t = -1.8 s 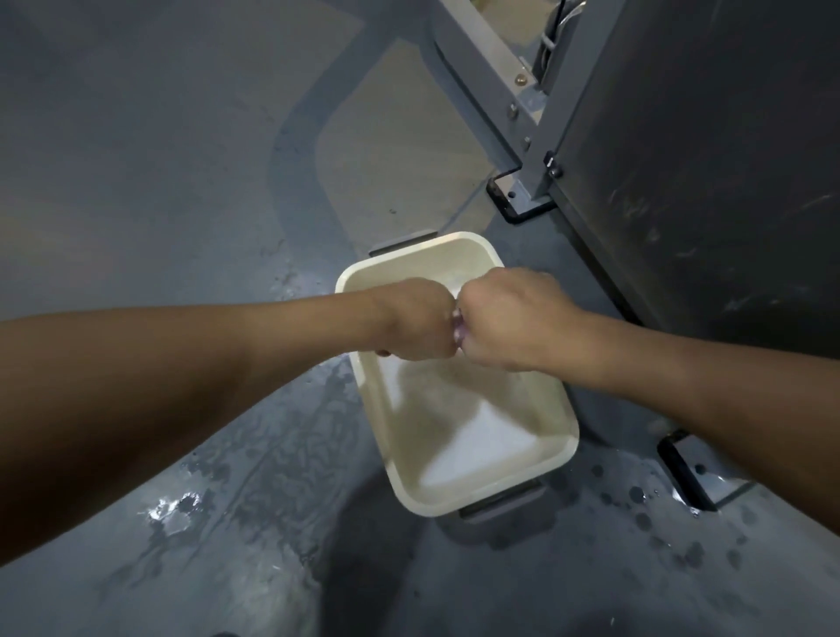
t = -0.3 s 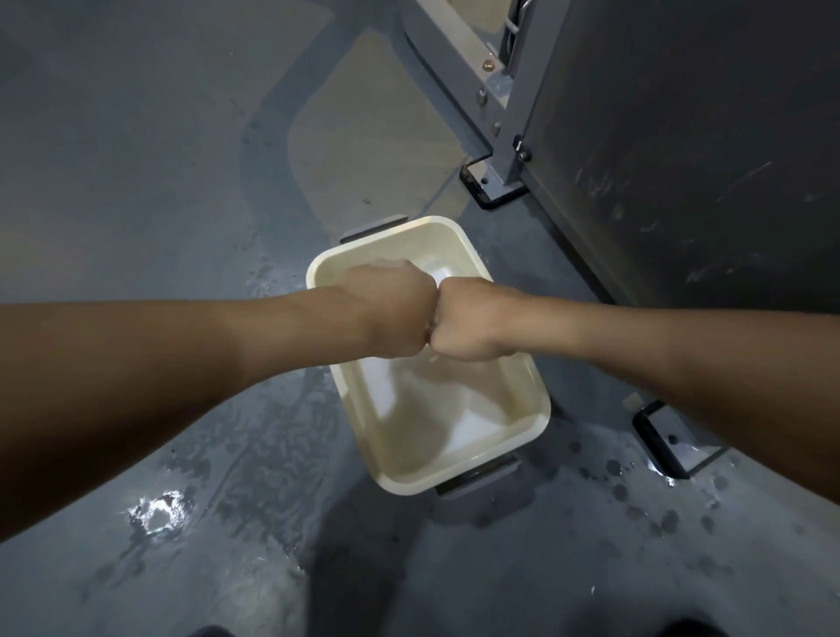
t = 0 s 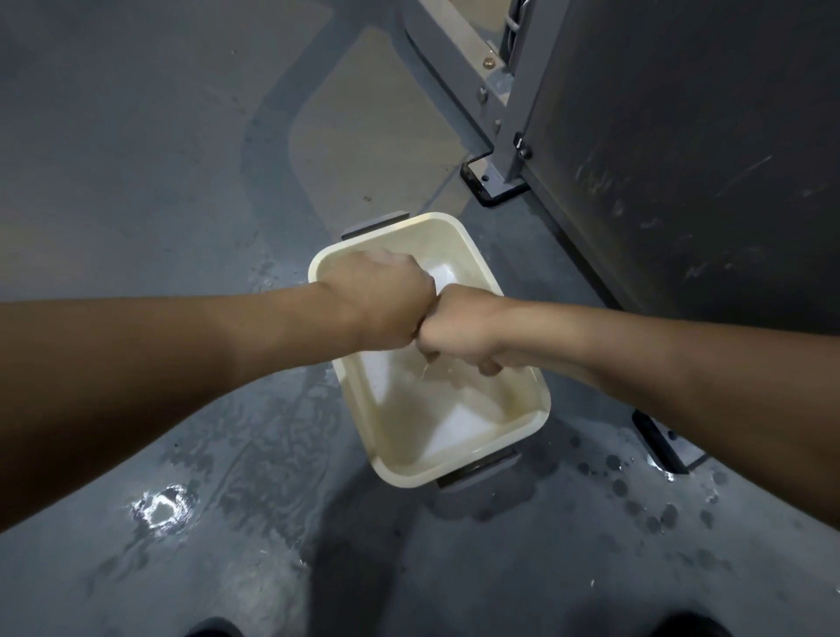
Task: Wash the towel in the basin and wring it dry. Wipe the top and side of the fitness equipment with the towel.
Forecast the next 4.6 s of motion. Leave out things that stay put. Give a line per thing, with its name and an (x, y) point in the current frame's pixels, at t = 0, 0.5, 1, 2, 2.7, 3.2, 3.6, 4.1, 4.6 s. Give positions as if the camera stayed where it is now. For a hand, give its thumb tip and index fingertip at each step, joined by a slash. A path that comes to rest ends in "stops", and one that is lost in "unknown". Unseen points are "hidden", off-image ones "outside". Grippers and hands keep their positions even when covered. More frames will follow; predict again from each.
purple and gray towel: (428, 300) (417, 268) (404, 232) hidden hidden hidden hidden hidden hidden
left hand: (406, 308)/(398, 316) (417, 249)/(384, 250) (398, 259)/(379, 218) unknown
right hand: (440, 348)/(436, 345) (402, 314)/(426, 281) (420, 254)/(395, 251) unknown

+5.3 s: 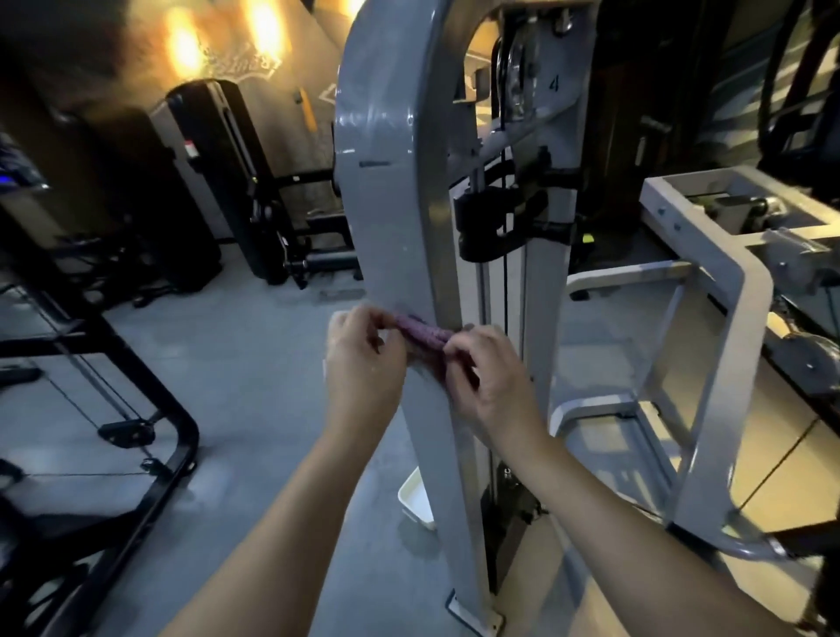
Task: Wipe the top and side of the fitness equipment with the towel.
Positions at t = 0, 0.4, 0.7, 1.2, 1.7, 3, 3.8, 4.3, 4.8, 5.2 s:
purple and gray towel: (423, 336) (425, 287) (456, 405) (456, 427) (465, 512) (422, 371) (384, 252) (395, 202) (400, 159) (416, 100)
left hand: (391, 334)/(396, 325) (402, 265)/(394, 266) (442, 388)/(439, 387) (446, 418)/(442, 421) (461, 508)/(456, 505) (404, 355)/(401, 360) (396, 274)/(371, 235) (398, 217)/(368, 160) (393, 166)/(377, 106) (402, 85)/(394, 19)
right hand: (455, 358)/(453, 349) (443, 285)/(451, 281) (460, 395)/(457, 390) (470, 421)/(467, 420) (484, 510)/(474, 509) (438, 378)/(443, 367) (422, 251)/(424, 241) (429, 213)/(427, 193) (427, 183)/(430, 163) (444, 106)/(445, 107)

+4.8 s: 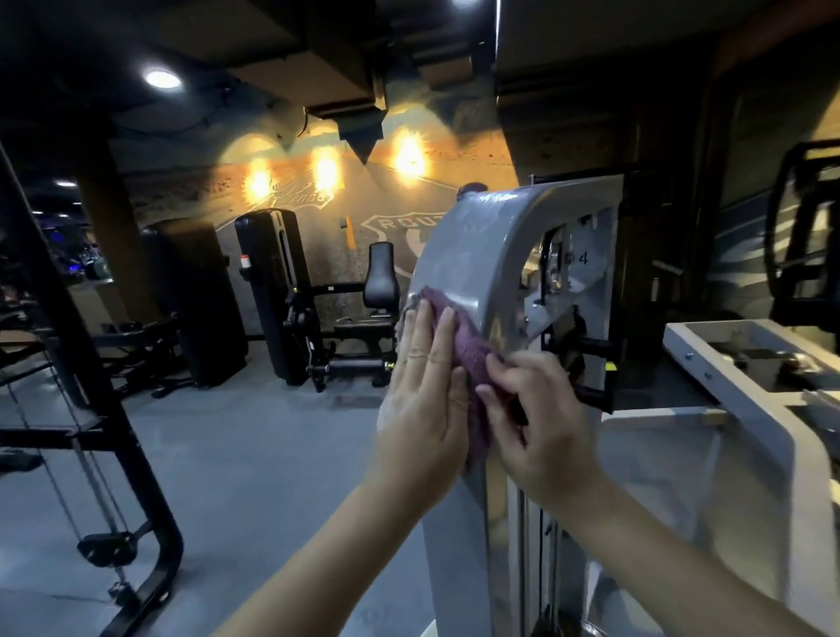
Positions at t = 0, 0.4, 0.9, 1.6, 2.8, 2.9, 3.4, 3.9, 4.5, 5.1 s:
purple and gray towel: (466, 355) (483, 308) (512, 237) (572, 254) (484, 281) (465, 375) (487, 390) (558, 195) (559, 193) (625, 219)
left hand: (461, 363)/(447, 308) (474, 302)/(468, 249) (509, 241)/(499, 203) (562, 240)/(572, 269) (418, 219)/(438, 224) (415, 222)/(435, 229) (444, 218)/(449, 221) (493, 160)/(483, 171) (532, 152)/(505, 154) (531, 150)/(492, 166)
right hand: (489, 377)/(492, 358) (507, 314)/(507, 313) (532, 249)/(526, 250) (570, 260)/(581, 217) (494, 274)/(478, 256) (464, 385)/(450, 362) (487, 397)/(484, 370) (561, 207)/(560, 197) (566, 210)/(566, 184) (627, 215)/(623, 221)

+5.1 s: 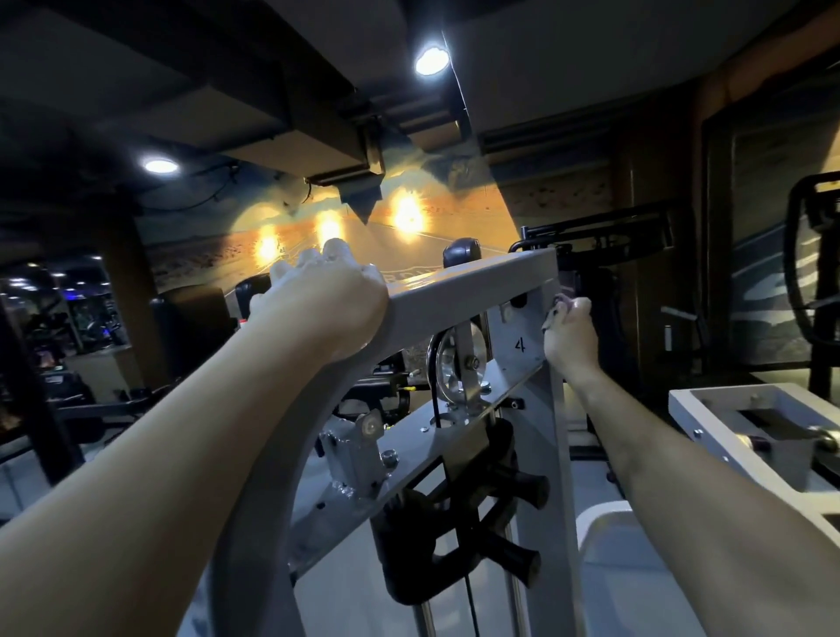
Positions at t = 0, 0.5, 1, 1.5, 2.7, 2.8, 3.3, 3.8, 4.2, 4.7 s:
purple and gray towel: (560, 303) (560, 328) (512, 257) (478, 283) (355, 536) (382, 517) (350, 546) (444, 452) (413, 483) (350, 558)
left hand: (366, 258)/(340, 272) (360, 261)/(340, 264) (355, 255)/(343, 257) (243, 302)/(256, 304) (198, 364)/(223, 368) stops
right hand: (560, 299)/(559, 305) (551, 327)/(551, 327) (514, 256)/(511, 257) (475, 284)/(475, 286) (361, 545)/(347, 496) (395, 515)/(374, 479) (357, 535)/(338, 533) (451, 437)/(431, 446) (411, 475)/(404, 467) (349, 577)/(335, 529)

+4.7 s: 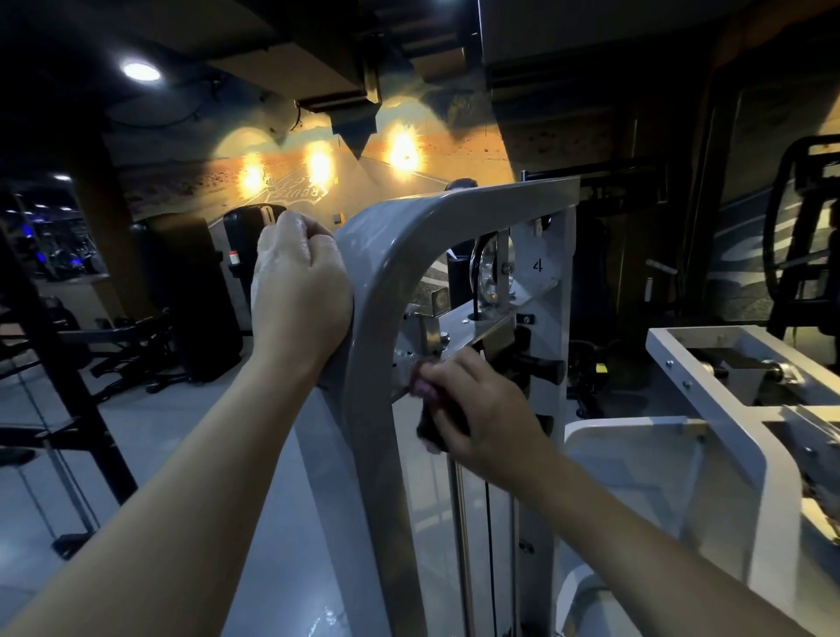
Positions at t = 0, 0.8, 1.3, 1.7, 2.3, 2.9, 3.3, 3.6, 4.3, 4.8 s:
purple and gray towel: (428, 391) (510, 319) (352, 291) (321, 358) (325, 289) (297, 393) (286, 326) (275, 392) (308, 310) (299, 338)
left hand: (312, 234)/(331, 239) (310, 232)/(332, 240) (268, 270)/(291, 263) (280, 303)/(301, 296) (272, 378)/(286, 358) (268, 411)/(289, 373) (263, 420)/(289, 374) (273, 414)/(288, 379) (305, 358)/(307, 352) (285, 359)/(283, 356)
right hand: (427, 405)/(415, 371) (515, 321)/(507, 306) (359, 288)/(353, 258) (326, 358)/(326, 336) (323, 283)/(331, 263) (310, 389)/(295, 364) (291, 318)/(303, 301) (270, 400)/(289, 362) (305, 310)/(304, 283) (283, 318)/(314, 312)

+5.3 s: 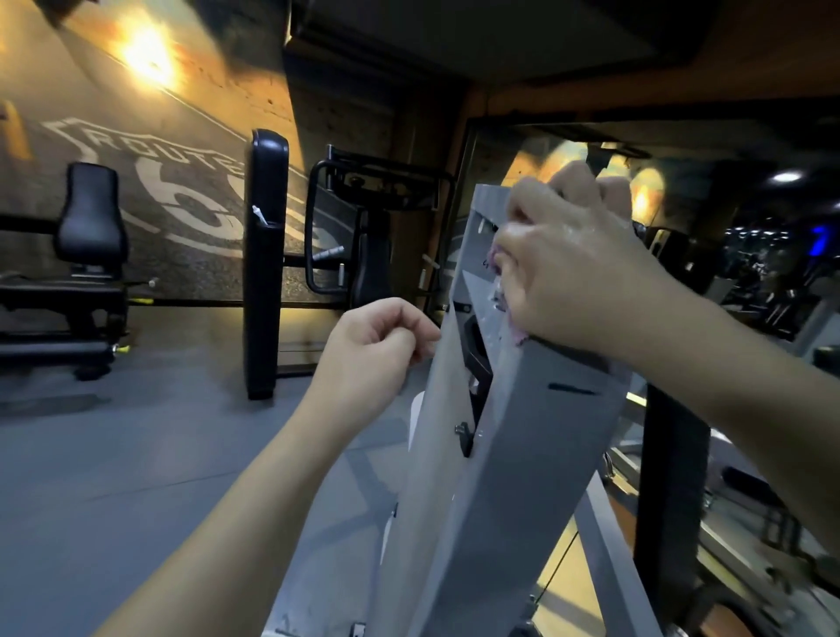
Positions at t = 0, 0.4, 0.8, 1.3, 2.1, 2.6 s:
purple and gray towel: (500, 273) (513, 274) (606, 255) (602, 307) (611, 377) (585, 238)
left hand: (394, 342)/(436, 343) (437, 296)/(472, 293) (507, 268)/(531, 274) (548, 251)/(535, 293) stops
right hand: (495, 264)/(514, 268) (504, 234)/(498, 249) (616, 248)/(600, 225) (597, 291)/(572, 262) (603, 363)/(594, 326) (576, 226)/(551, 222)

